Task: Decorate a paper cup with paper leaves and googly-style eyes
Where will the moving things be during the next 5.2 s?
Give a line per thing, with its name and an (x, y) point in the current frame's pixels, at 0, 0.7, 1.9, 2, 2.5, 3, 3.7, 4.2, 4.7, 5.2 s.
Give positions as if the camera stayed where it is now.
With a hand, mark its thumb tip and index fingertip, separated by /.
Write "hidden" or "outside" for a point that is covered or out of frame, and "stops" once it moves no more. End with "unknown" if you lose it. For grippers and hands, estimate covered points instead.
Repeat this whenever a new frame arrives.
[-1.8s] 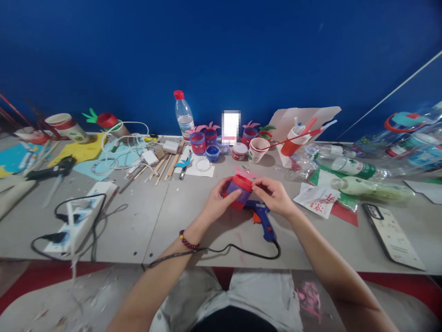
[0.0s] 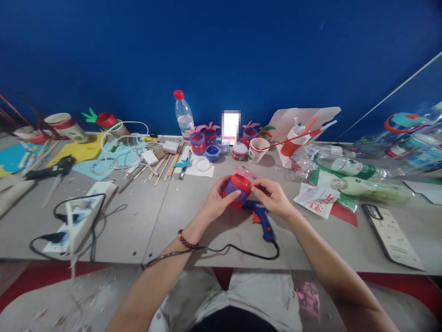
left hand: (240, 191)/(235, 178) (241, 191)/(235, 178) (232, 184)/(235, 179) (235, 187)/(235, 179) (239, 188)/(235, 180) stops

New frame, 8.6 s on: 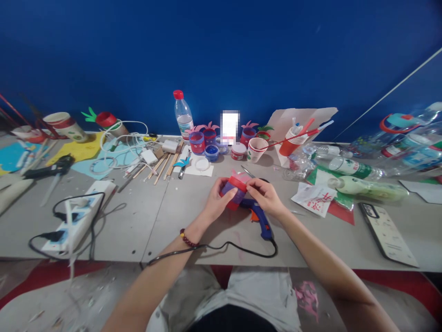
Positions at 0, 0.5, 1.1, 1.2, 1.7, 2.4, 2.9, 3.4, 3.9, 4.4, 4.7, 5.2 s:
red and purple paper cup: (234, 192) (239, 180) (229, 160) (227, 160) (227, 166) stops
left hand: (237, 188)/(233, 182) (216, 176)/(222, 177) (222, 179)/(217, 178) (221, 178)/(216, 178) (225, 180)/(220, 179) (227, 183)/(224, 181) (228, 183)/(224, 182) (227, 183)/(224, 182) (230, 185)/(230, 185) (233, 184)/(231, 187) (232, 184)/(230, 188) (229, 182)/(229, 187)
right hand: (246, 187)/(246, 191) (256, 173)/(254, 179) (239, 156)/(239, 158) (236, 158)/(235, 160) (234, 168)/(230, 164) (242, 173)/(240, 172) (243, 174)/(241, 174) (243, 174)/(241, 177) (234, 180)/(234, 181) (232, 181)/(232, 183) (235, 173)/(237, 178) (260, 193)/(261, 200)

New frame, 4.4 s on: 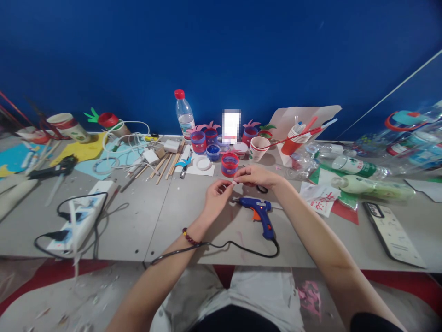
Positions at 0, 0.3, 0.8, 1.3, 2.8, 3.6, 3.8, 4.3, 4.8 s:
blue hot glue gun: (261, 210) (261, 210) (261, 210) (261, 209) (268, 188) (265, 192) stops
right hand: (234, 181)/(234, 182) (237, 172)/(239, 177) (263, 192)/(263, 200) (259, 217)/(273, 231) (258, 197)/(256, 196) (257, 197)/(254, 203) (256, 197)/(254, 203) stops

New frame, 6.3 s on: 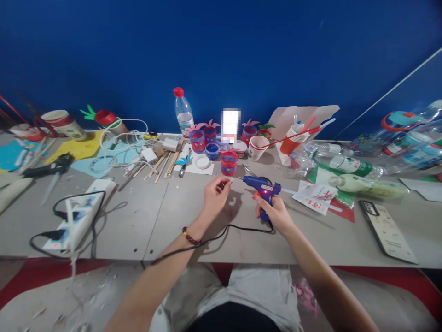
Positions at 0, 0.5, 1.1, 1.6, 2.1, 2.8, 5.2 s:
blue hot glue gun: (265, 189) (264, 191) (263, 191) (264, 190) (261, 192) (265, 187) (136, 211)
left hand: (233, 181)/(232, 185) (234, 183)/(232, 184) (234, 182)/(232, 183) (233, 179)/(229, 182) (230, 178)/(228, 181) (232, 179)/(229, 183) (248, 176)/(248, 180)
right hand: (254, 196)/(253, 204) (254, 198)/(251, 201) (253, 198)/(251, 203) (254, 197)/(251, 201) (252, 198)/(249, 203) (261, 209)/(253, 195) (113, 248)/(135, 240)

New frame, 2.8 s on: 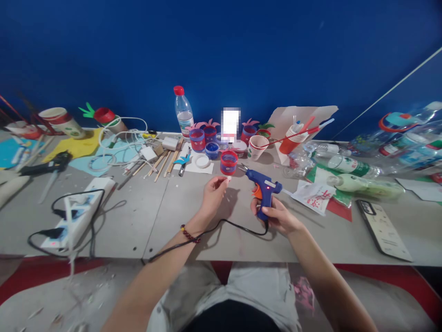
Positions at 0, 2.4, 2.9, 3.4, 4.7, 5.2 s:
blue hot glue gun: (264, 186) (135, 210) stops
small white googly eye: (229, 178) hidden hidden hidden (223, 161) (225, 162)
left hand: (231, 178)/(229, 182) (248, 175)/(248, 179) (248, 177)/(248, 181) unknown
right hand: (261, 207)/(253, 194) (112, 246)/(134, 239) (120, 239)/(147, 234) (189, 168)/(197, 177) (232, 159)/(235, 164) (232, 159)/(237, 168)

